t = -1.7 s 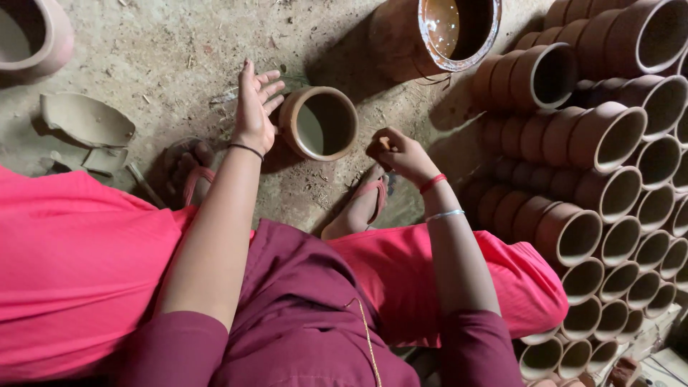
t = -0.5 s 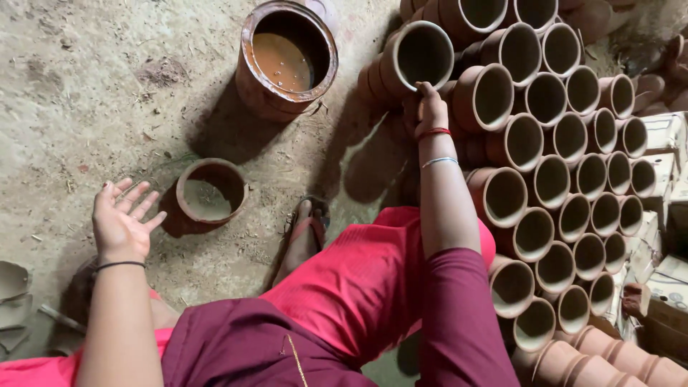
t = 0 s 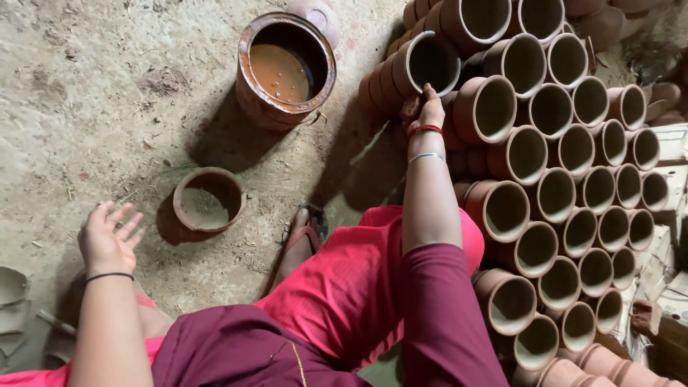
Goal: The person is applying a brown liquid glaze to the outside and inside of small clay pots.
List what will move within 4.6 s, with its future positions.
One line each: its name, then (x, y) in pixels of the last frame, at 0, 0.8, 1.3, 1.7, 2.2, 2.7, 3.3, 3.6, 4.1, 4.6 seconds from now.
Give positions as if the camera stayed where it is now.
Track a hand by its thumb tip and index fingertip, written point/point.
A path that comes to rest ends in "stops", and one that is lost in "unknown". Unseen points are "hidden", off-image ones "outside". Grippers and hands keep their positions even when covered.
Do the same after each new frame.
small clay pot: (428, 65) (381, 157) stops
small clay pot: hidden outside outside (76, 305) (161, 275) (161, 267) (165, 232) (177, 236) (184, 244) (193, 270)
small glaze-soaked sponge: (411, 109) (301, 103) (310, 92) (304, 95) (308, 96) (311, 96) (255, 190) (223, 234) hidden hidden
left hand: (102, 204)/(112, 201) outside outside (23, 286)/(62, 305) (146, 244)/(166, 251) (133, 238)/(156, 254) (110, 220)/(139, 200) (129, 220)/(164, 197) (137, 240)/(169, 215) (158, 250)/(195, 238)
right hand: (429, 83)/(420, 88) (314, 100)/(305, 86) (304, 90)/(295, 80) (299, 92)/(297, 86) (304, 75)/(289, 66) (308, 98)/(308, 82) (257, 193)/(243, 166) (241, 241)/(215, 227) (243, 268)/(217, 262) (246, 250)/(213, 238)

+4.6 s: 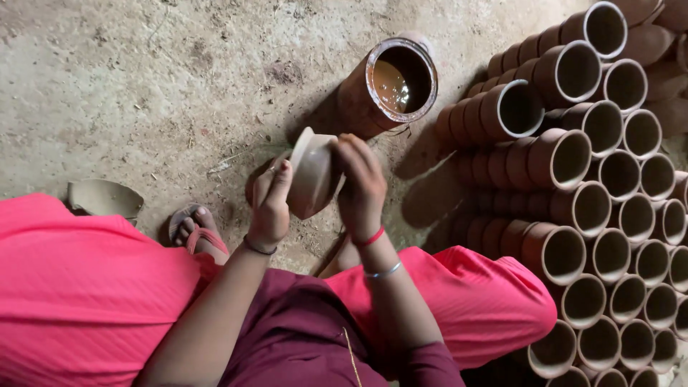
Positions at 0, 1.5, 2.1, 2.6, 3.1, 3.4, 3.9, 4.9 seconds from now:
small clay pot: (312, 172) (300, 178) (299, 185) (290, 184) (280, 157) (296, 175) (302, 191) (286, 148)
small glaze-soaked sponge: hidden hidden hidden hidden (278, 200) (341, 153) (333, 158) (310, 190)
left hand: (272, 159)/(296, 162) (283, 190)/(283, 205) (278, 185)/(264, 210) (234, 155)/(269, 184) (233, 150)/(260, 150) (234, 154)/(267, 142) (272, 169)/(303, 189) (216, 165)/(284, 137)
right hand: (343, 177)/(325, 156) (329, 182)/(321, 162) (333, 173)/(325, 150) (332, 181)/(320, 160) (299, 205)/(280, 195) (346, 162)/(340, 136) (338, 165)/(331, 151) (317, 192)/(305, 178)

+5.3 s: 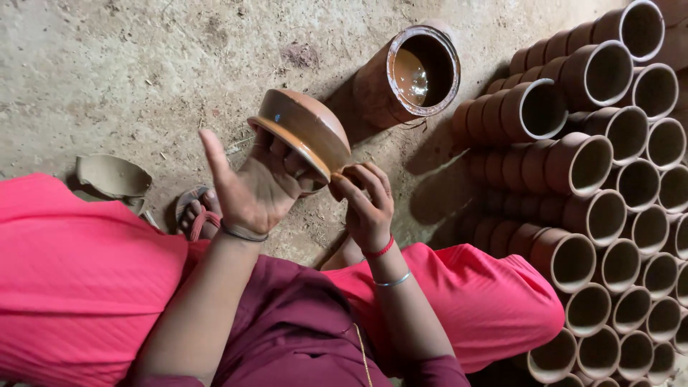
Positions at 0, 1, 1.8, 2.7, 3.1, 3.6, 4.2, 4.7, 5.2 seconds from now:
small clay pot: (303, 133) (306, 144) (302, 125) (294, 123) (297, 126) (299, 127) (298, 162) (308, 165) (300, 160)
small glaze-soaked sponge: (339, 185) (342, 182) (335, 159) (328, 165) (340, 163) (330, 169) (329, 169) (343, 177) (311, 121)
left hand: (209, 138)/(291, 110) (247, 146)/(300, 127) (302, 179)/(315, 134) (310, 205)/(312, 142) (328, 211)/(312, 130) (310, 202)/(311, 126) (284, 135)/(301, 131) (306, 129)/(309, 133) (255, 127)/(264, 142)
right hand: (342, 183)/(337, 171) (349, 186)/(343, 169) (339, 169)/(333, 152) (334, 173)/(327, 156) (342, 164)/(342, 149) (332, 171)/(334, 155) (330, 181)/(334, 157) (341, 175)/(344, 170) (311, 131)/(317, 114)

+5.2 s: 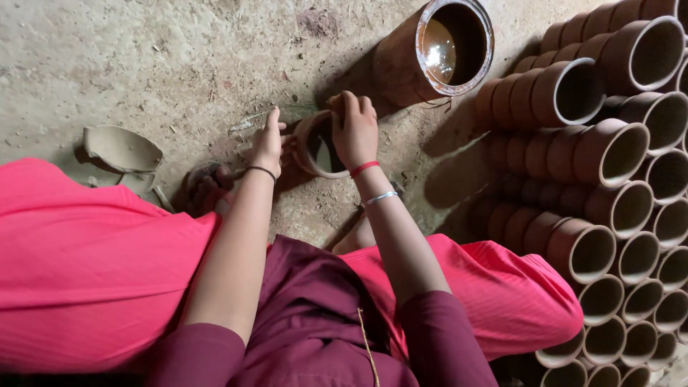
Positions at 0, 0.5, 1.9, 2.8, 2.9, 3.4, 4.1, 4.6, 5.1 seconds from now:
small clay pot: (323, 144) (325, 143) (332, 135) (343, 135) (350, 135) (422, 163) (630, 94) (618, 94) (678, 113)
small glaze-soaked sponge: (337, 104) (375, 147) (381, 121) (375, 165) (366, 170) (416, 180) (557, 129) (552, 131) (517, 91)
left hand: (276, 111)/(285, 126) (291, 119)/(292, 123) (285, 106)/(294, 119) (288, 99)/(293, 109) (289, 99)/(294, 108) (286, 110)/(286, 116) (283, 128)/(277, 131) (274, 132)/(268, 133) (273, 137)/(267, 139)
right hand: (336, 115)/(342, 96) (367, 166)/(356, 161) (378, 135)/(385, 114) (382, 148)/(382, 145) (369, 144)/(371, 150) (413, 155)/(408, 162) (583, 110)/(577, 113) (579, 109)/(581, 125) (502, 102)/(528, 54)

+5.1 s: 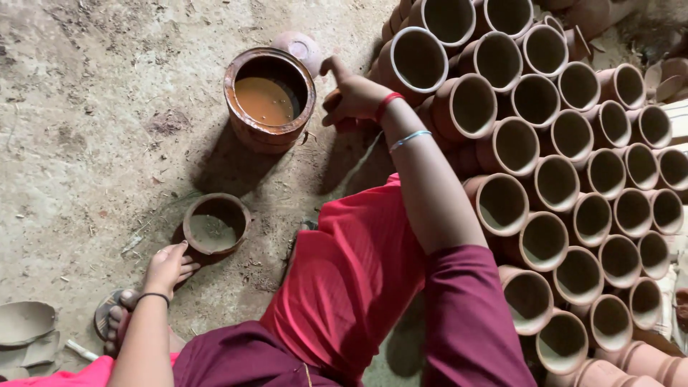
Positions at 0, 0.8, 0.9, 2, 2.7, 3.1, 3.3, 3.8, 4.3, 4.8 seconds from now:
small glaze-soaked sponge: (335, 104) (283, 116) (282, 110) (279, 105) (277, 81) (265, 63) (270, 66) (287, 39) (254, 21) (251, 20)
glaze bucket with wire handle: (270, 99) (270, 99) (270, 99) (270, 99) (270, 99) (270, 99) (270, 99) (270, 99) (253, 73) (254, 77)
dark clay pot with chipped rim: (216, 224) (224, 230) (223, 229) (182, 245) (180, 239) (177, 237) (176, 237) (117, 244) stops
left hand: (184, 243)/(188, 245) (208, 240)/(209, 252) (212, 241)/(212, 255) (176, 249)/(163, 254) (178, 247)/(160, 251) (182, 245)/(164, 249) (183, 245)/(162, 248) (262, 152)/(262, 147) (243, 118)/(248, 118) (245, 120)/(248, 120)
right hand: (327, 121)/(322, 72) (290, 109)/(282, 95) (288, 111)/(283, 95) (272, 102)/(273, 83) (280, 83)/(274, 84) (272, 63)/(263, 66) (274, 71)/(270, 72) (278, 52)/(276, 28) (246, 37)/(241, 11) (243, 34)/(238, 7)

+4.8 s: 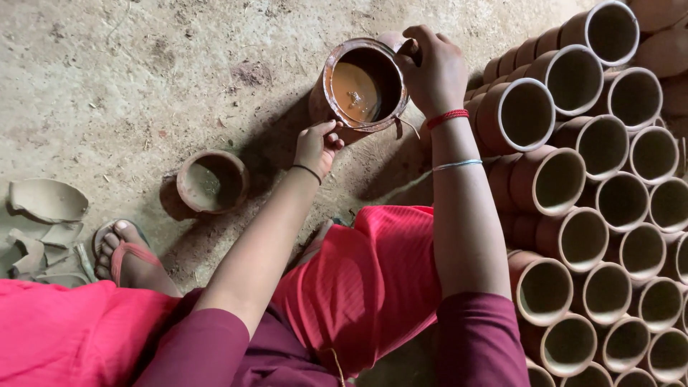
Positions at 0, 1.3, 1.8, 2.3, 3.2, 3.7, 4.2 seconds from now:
small glaze-soaked sponge: (412, 49) (425, 58) (427, 50) (429, 62) (433, 63) (411, 96) hidden
glaze bucket with wire handle: (361, 89) (352, 103) (296, 96) (240, 97) (212, 78) stops
dark clay pot with chipped rim: (212, 182) (212, 182) (212, 182) (212, 182) (215, 156) (129, 157) (59, 207)
left hand: (332, 121)/(333, 122) (346, 80)/(340, 100) (274, 63)/(273, 75) (222, 65)/(226, 68) (207, 154)/(182, 152) (115, 133)/(115, 128) outside
right hand: (397, 56)/(408, 34) (414, 55)/(429, 36) (414, 45)/(428, 29) (415, 62)/(429, 42) (422, 62)/(430, 40) (392, 93)/(407, 66) (365, 178)/(374, 145)

